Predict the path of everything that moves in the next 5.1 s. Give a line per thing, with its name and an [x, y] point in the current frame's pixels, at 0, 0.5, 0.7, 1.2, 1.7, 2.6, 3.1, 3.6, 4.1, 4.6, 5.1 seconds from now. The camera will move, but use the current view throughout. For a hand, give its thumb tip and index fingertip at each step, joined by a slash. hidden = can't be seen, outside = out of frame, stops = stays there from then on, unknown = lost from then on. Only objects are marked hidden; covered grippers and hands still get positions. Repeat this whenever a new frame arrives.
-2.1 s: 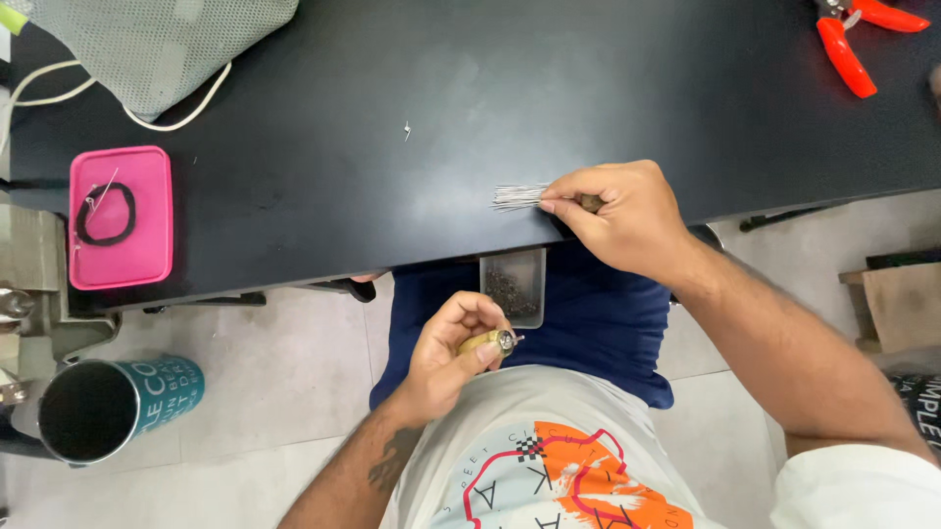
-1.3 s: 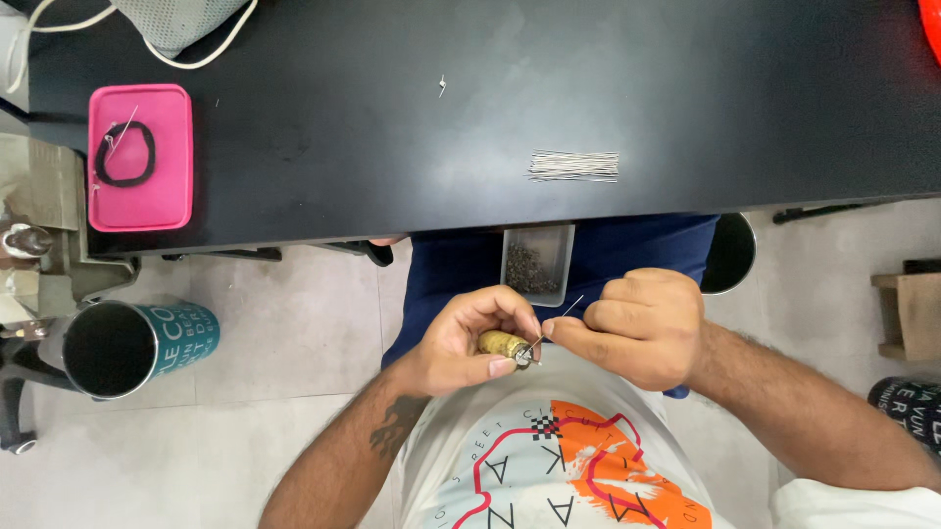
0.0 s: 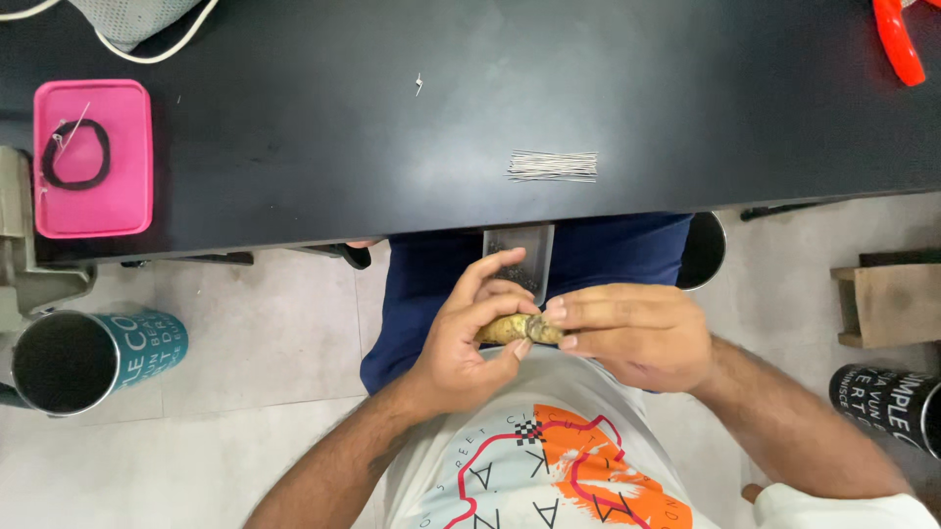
yellowish winding tool with metal pin: [504, 329] [505, 324] hidden hidden hidden [515, 316] [509, 337] [507, 339] [500, 320] [495, 305] [492, 353]
short yellowish winding handle: [547, 331] [558, 320] [537, 320] [540, 307] [537, 304] [541, 310] [589, 309] [593, 313] [593, 278] [601, 171] [594, 213]
thin metal wire: [523, 294] [526, 295] [527, 337] [524, 330] [521, 321] [534, 320] [541, 319] [540, 322] hidden hidden hidden
left hand: [528, 340]/[531, 314] [517, 334]/[537, 313] [505, 311]/[521, 298] [507, 299]/[516, 292] [504, 301]/[514, 291] [507, 306]/[525, 270] [539, 329]/[539, 312] [537, 334]/[540, 313] [512, 287]/[518, 265] [516, 309]/[517, 280] [502, 369]/[520, 335]
right hand: [563, 340]/[558, 346] [552, 271]/[578, 346] [529, 344]/[538, 312] [535, 338]/[544, 297] [532, 333]/[541, 289] [539, 308]/[544, 311] [552, 320]/[546, 306] [543, 316]/[549, 318] [559, 268]/[554, 268] [580, 163]/[574, 162] [570, 319]/[547, 336]

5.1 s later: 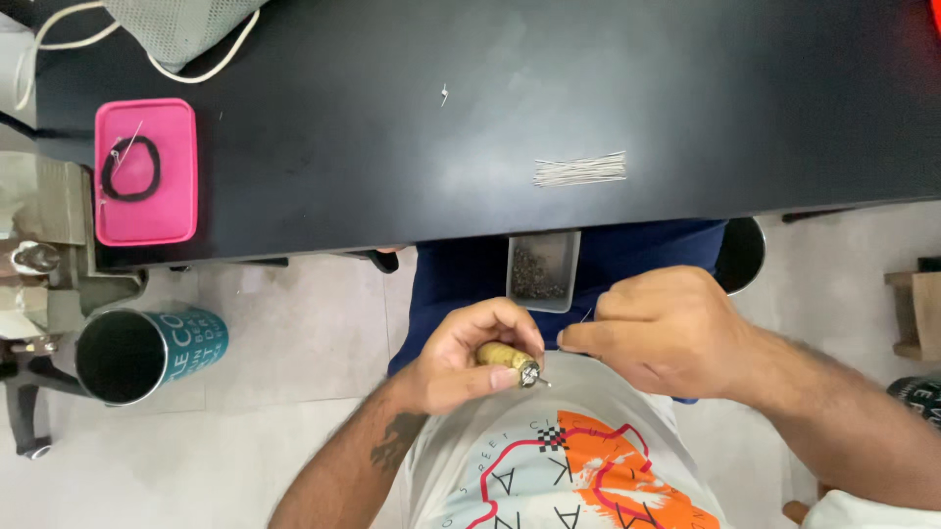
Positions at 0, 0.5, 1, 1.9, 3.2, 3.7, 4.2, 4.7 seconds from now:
yellowish winding tool with metal pin: [509, 360] [512, 357] [510, 328] [523, 344] hidden hidden [525, 331] [523, 292]
short yellowish winding handle: [614, 220] [606, 266] [598, 315] [578, 340] [556, 312] [558, 315] [585, 290] [634, 182]
thin metal wire: [584, 317] [561, 311] [543, 307] [548, 324] [537, 328] [543, 322] [548, 315] hidden
left hand: [518, 377]/[537, 343] [529, 381]/[540, 351] [536, 336]/[531, 310] [542, 348]/[548, 341] [522, 305]/[534, 290] [521, 308]/[536, 297] [545, 326]/[534, 294] [542, 298]/[529, 235]
right hand: [586, 329]/[563, 346] [571, 339]/[566, 340] [593, 337]/[606, 316] [570, 295]/[597, 364] [558, 324]/[565, 305] [552, 325]/[560, 305] [583, 299]/[575, 273] [600, 185]/[595, 155]

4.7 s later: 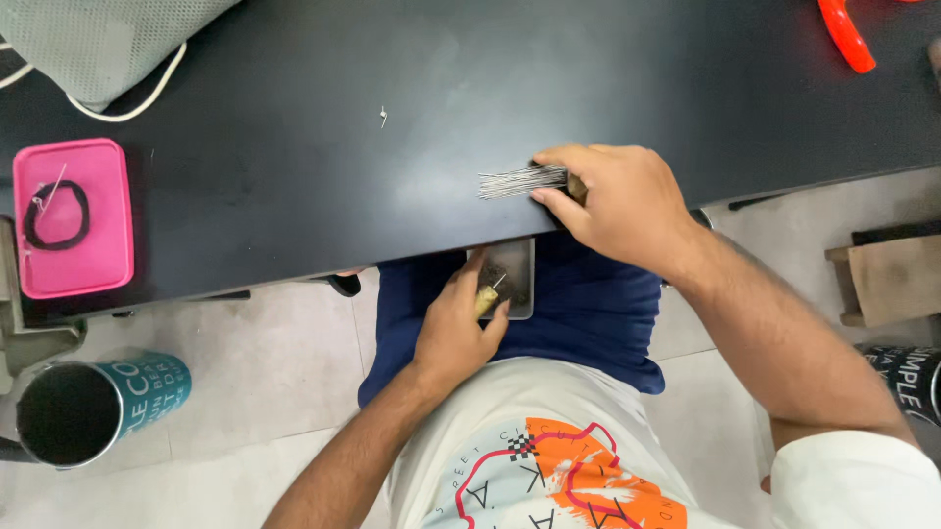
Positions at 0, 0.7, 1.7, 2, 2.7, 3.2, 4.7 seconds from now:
yellowish winding tool with metal pin: [485, 300] [472, 348] [458, 337] [466, 334] [508, 348] [491, 332] [490, 329]
short yellowish winding handle: [576, 185] [596, 203] [562, 303] [542, 319] [542, 343] [520, 322] [530, 331]
thin metal wire: hidden hidden [490, 302] [500, 309] [512, 314] [501, 354] hidden
left hand: [504, 303]/[485, 243] [483, 353]/[487, 318] [475, 343]/[478, 321] [489, 340]/[487, 318] [513, 360]/[508, 335] [469, 318]/[504, 292] [488, 324]/[525, 302]
right hand: [545, 190]/[538, 162] [548, 207]/[542, 199] [557, 319]/[540, 292] [542, 339]/[550, 315] [538, 295]/[567, 367] [525, 334]/[532, 313] [519, 299]/[541, 348]

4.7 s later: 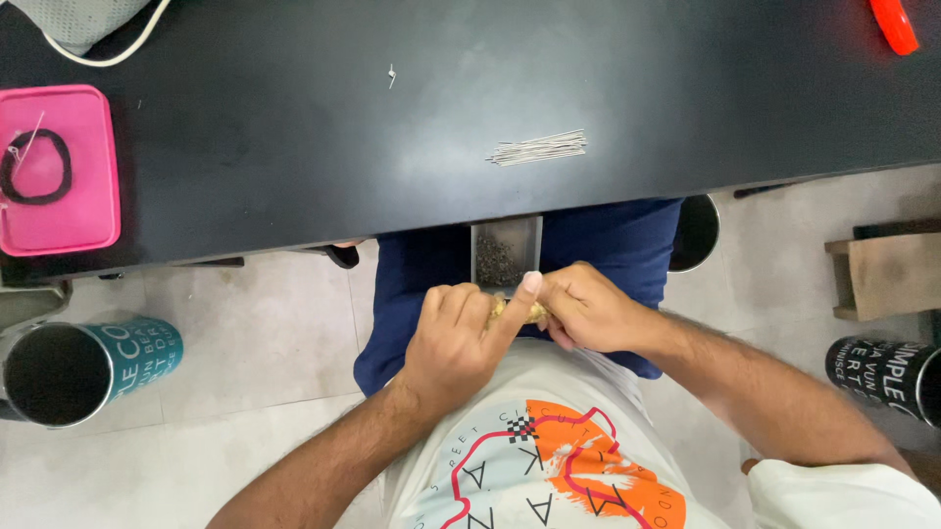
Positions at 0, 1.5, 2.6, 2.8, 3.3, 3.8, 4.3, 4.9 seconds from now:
yellowish winding tool with metal pin: [497, 309] [480, 344] [479, 316] [480, 317] [517, 332] [501, 315] hidden hidden
short yellowish winding handle: [535, 312] hidden [559, 298] [550, 300] [550, 327] [527, 307] [529, 302] [535, 306]
thin metal wire: hidden [532, 321] [514, 294] [516, 296] [521, 298] [508, 342] hidden hidden
left hand: [495, 304]/[534, 282] [495, 354]/[507, 318] [499, 321]/[496, 298] [502, 322]/[502, 300] [518, 336]/[516, 319] [489, 298]/[512, 269] [490, 294]/[515, 259] [488, 304]/[526, 276]
right hand: [525, 279]/[546, 330] [554, 296]/[546, 304] [561, 317]/[567, 295] [552, 318]/[566, 285] [544, 280]/[575, 351] [533, 322]/[541, 300] [534, 306]/[547, 304] [538, 276]/[556, 314]

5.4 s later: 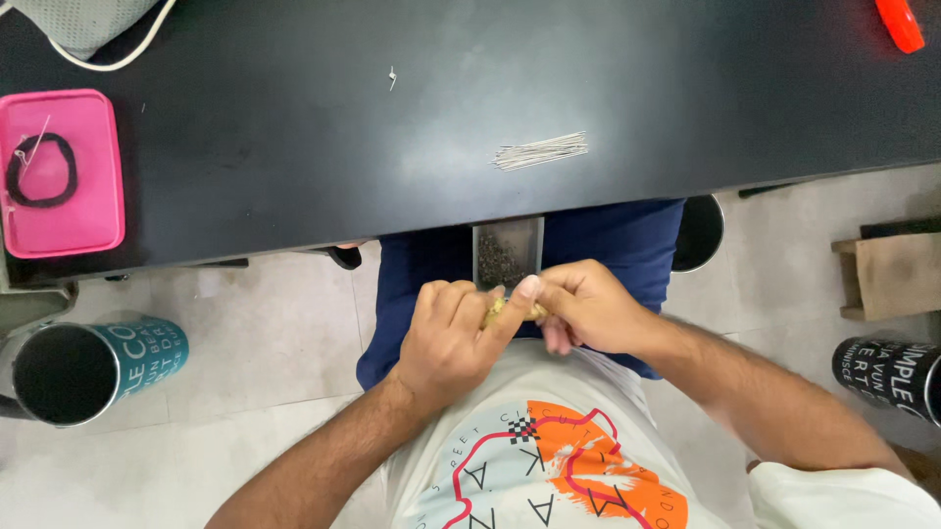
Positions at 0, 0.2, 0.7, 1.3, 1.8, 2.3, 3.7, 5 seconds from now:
yellowish winding tool with metal pin: [496, 310] [500, 315] [493, 275] [482, 313] [489, 355] [469, 323] hidden hidden
short yellowish winding handle: [535, 312] [542, 290] [603, 179] [604, 162] [594, 223] [584, 284] [537, 328] [536, 309]
thin metal wire: hidden hidden hidden hidden [550, 318] [506, 282] hidden hidden
left hand: [496, 295]/[534, 282] [517, 312]/[506, 272] [505, 286]/[497, 241] [495, 318]/[496, 273] [506, 378]/[517, 339] [497, 331]/[494, 301] [502, 320]/[516, 310] [502, 306]/[525, 282]
right hand: [533, 287]/[536, 319] [533, 294]/[537, 276] [571, 183]/[559, 155] [566, 162]/[560, 155] [559, 340]/[526, 345] [577, 294]/[551, 275] [511, 378]/[518, 291] [535, 282]/[552, 331]

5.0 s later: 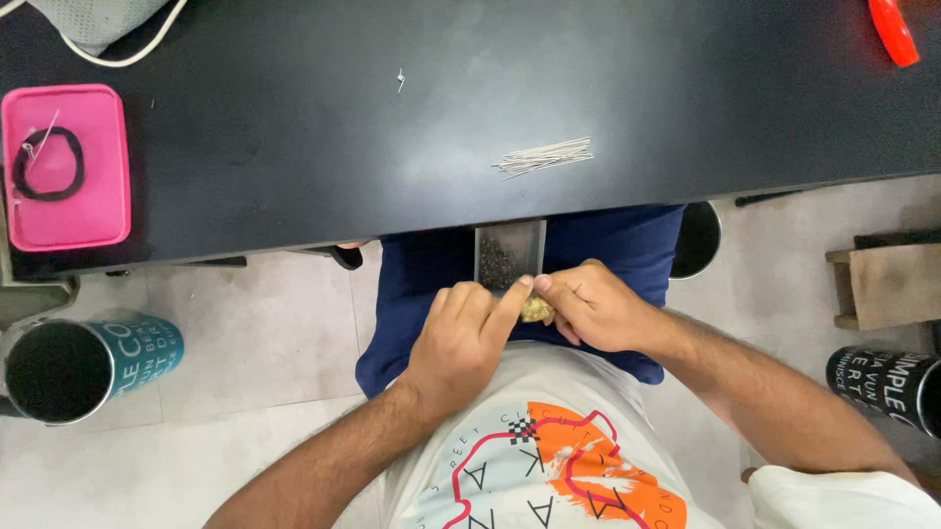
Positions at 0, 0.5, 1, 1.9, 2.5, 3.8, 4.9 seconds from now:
yellowish winding tool with metal pin: hidden [497, 310] [518, 277] [481, 322] [491, 349] [502, 333] hidden
short yellowish winding handle: [537, 309] [536, 315] [606, 245] [619, 203] hidden [550, 340] [532, 300]
thin metal wire: hidden hidden hidden hidden [549, 319] hidden [517, 326]
left hand: [504, 304]/[527, 281] [498, 305]/[532, 291] [513, 290]/[515, 271] [491, 327]/[495, 291] [498, 364]/[518, 328] [525, 345]/[524, 310] [497, 301]/[511, 284]
right hand: [536, 282]/[552, 331] [532, 292]/[540, 331] [606, 257]/[577, 232] [569, 194]/[563, 190] [544, 325]/[543, 338] [553, 354]/[558, 336] [537, 310]/[541, 291]

